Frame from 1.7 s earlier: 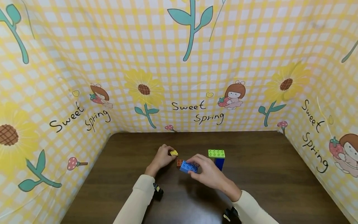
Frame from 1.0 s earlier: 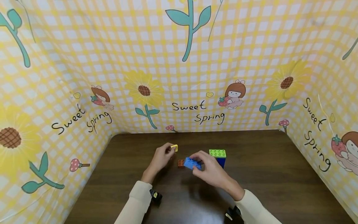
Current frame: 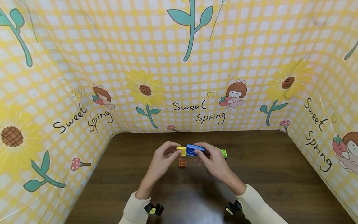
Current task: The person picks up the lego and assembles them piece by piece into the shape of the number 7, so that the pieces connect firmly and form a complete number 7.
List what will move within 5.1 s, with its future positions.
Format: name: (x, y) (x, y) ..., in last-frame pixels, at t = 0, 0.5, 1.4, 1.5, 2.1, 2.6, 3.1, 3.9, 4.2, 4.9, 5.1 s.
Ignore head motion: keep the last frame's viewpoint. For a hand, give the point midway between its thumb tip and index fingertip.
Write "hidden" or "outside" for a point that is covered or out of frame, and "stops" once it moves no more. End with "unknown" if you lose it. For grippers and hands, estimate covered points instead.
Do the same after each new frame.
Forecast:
small yellow lego brick: (181, 151) (189, 154) (191, 157) (191, 157) (190, 157) (191, 157) (192, 156) (193, 156) hidden hidden hidden
left hand: (175, 148) (181, 151) (184, 153) (184, 153) (182, 152) (183, 154) (184, 153) (185, 148) (190, 147) (195, 146) (196, 146)
right hand: (188, 148) (189, 147) (188, 150) (187, 152) (185, 153) (186, 154) (186, 153) (188, 152) (186, 152) (204, 147) (208, 148)

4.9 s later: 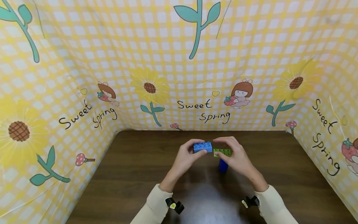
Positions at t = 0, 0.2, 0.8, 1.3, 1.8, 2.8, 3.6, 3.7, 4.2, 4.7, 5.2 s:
light blue lego brick: (202, 147) (203, 147) (208, 148) (211, 149) (214, 150) stops
left hand: (199, 145) (200, 146) (205, 146) (208, 148) (211, 149) (212, 148) (213, 149) (213, 149) (213, 149) (207, 146) (190, 147)
right hand: (208, 146) (212, 148) (216, 153) stops

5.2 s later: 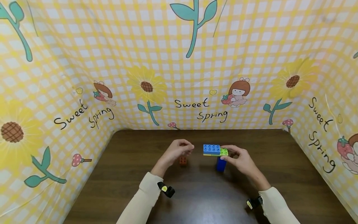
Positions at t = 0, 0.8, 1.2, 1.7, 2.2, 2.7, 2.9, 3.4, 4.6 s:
small yellow lego brick: (208, 155) (207, 155) (207, 155) (208, 155) (207, 155) (199, 155) (197, 155) hidden hidden
light blue lego brick: (211, 149) (212, 149) (211, 149) (211, 149) (211, 149) (203, 149) (201, 150) (199, 152) (201, 149)
dark blue lego column with lime green top: (222, 159) (222, 158) (222, 159) (221, 159) (221, 158) (213, 159) (211, 159) (208, 159) (207, 162)
small orange lego brick: (183, 161) (183, 161) (183, 161) (182, 161) (183, 151) (191, 142) (194, 142) (202, 141) (208, 148)
left hand: (187, 147) (180, 160) (179, 161) (179, 160) (180, 151) (189, 143) (193, 143) (199, 142) (205, 149)
right hand: (215, 152) (214, 152) (214, 152) (214, 152) (214, 153) (206, 153) (203, 153) (199, 152) (200, 153)

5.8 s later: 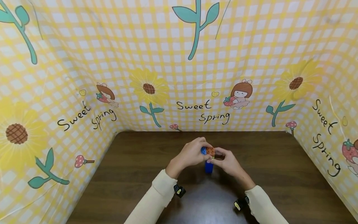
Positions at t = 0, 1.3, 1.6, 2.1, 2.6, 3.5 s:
small yellow lego brick: hidden hidden (196, 158) (195, 157) (195, 155) (195, 151)
light blue lego brick: (203, 151) (198, 152) (198, 152) (198, 152) (198, 149) (197, 146)
left hand: (206, 152) (194, 150) (187, 152) (187, 152) (187, 149) (187, 146)

